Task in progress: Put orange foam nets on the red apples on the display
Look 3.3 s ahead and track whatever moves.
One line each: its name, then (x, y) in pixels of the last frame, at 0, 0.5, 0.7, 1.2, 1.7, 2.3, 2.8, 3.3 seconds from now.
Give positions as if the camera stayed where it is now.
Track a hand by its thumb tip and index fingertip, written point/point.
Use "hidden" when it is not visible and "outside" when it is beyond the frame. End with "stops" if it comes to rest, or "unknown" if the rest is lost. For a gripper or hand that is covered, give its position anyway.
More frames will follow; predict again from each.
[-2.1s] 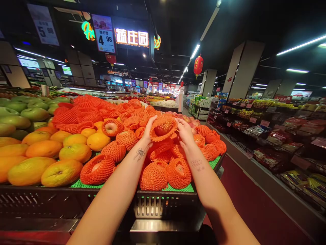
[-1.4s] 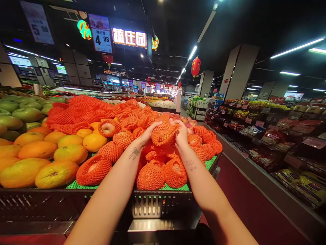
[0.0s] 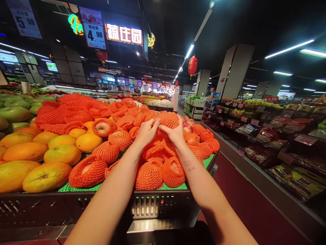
apple in orange foam net: (169, 121) (211, 119) (209, 128) (198, 133) hidden hidden hidden hidden
orange foam net: hidden (168, 144) (168, 141) (156, 117) (161, 118) (160, 132) (162, 129) (161, 128)
left hand: (163, 119)/(156, 129) (162, 148)/(163, 146) (162, 142)/(164, 142) (146, 120)/(151, 116) (149, 122)/(155, 120) (160, 123)/(161, 126) (162, 127)/(163, 121) (159, 127)/(158, 124)
right hand: (159, 124)/(177, 112) (205, 121)/(218, 115) (204, 132)/(213, 122) (199, 143)/(197, 128) unknown

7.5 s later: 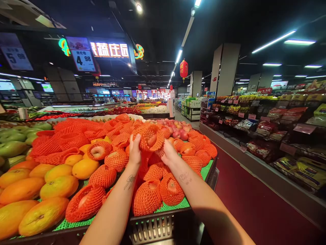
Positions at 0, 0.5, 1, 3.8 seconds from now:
apple in orange foam net: (150, 137) (140, 141) (150, 141) (179, 134)
left hand: (138, 135)/(139, 130) (122, 134)/(135, 133) (141, 134)/(143, 136) (158, 157)/(148, 166)

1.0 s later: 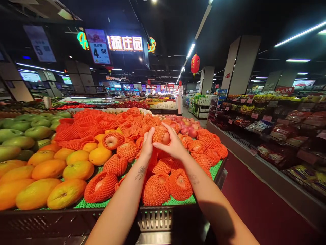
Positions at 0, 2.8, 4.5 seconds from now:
apple in orange foam net: (161, 135) (188, 131) hidden
left hand: (153, 128)/(154, 130) (169, 152)/(158, 160) (214, 130)/(216, 138)
right hand: (152, 144)/(160, 124) (187, 129)/(181, 124) unknown

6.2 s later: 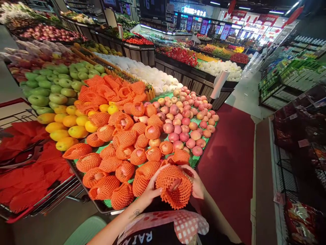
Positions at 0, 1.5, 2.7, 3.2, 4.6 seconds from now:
apple in orange foam net: (174, 185) (182, 189) (196, 118) stops
apple in orange foam net: hidden hidden (182, 156) (185, 155) (198, 133)
right hand: (181, 173)/(178, 170) (178, 199)/(182, 176) (194, 121)/(197, 114) (196, 122)/(197, 116) (218, 131)/(211, 134)

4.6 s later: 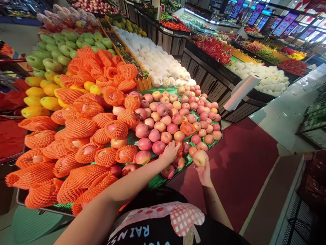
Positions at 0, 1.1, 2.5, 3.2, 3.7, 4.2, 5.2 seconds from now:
pale yellow-red apple: (200, 159) hidden (129, 139) stops
orange-red apple: hidden hidden (177, 183) hidden hidden (197, 159) hidden
left hand: (175, 153)/(179, 143) (144, 139)/(136, 128) (159, 193)/(159, 174) (182, 171)/(186, 164) (159, 162)/(162, 156) (158, 159)/(163, 148) (127, 201)/(142, 186)
right hand: (205, 157)/(198, 156) (187, 149)/(193, 139) (186, 179)/(173, 175) unknown

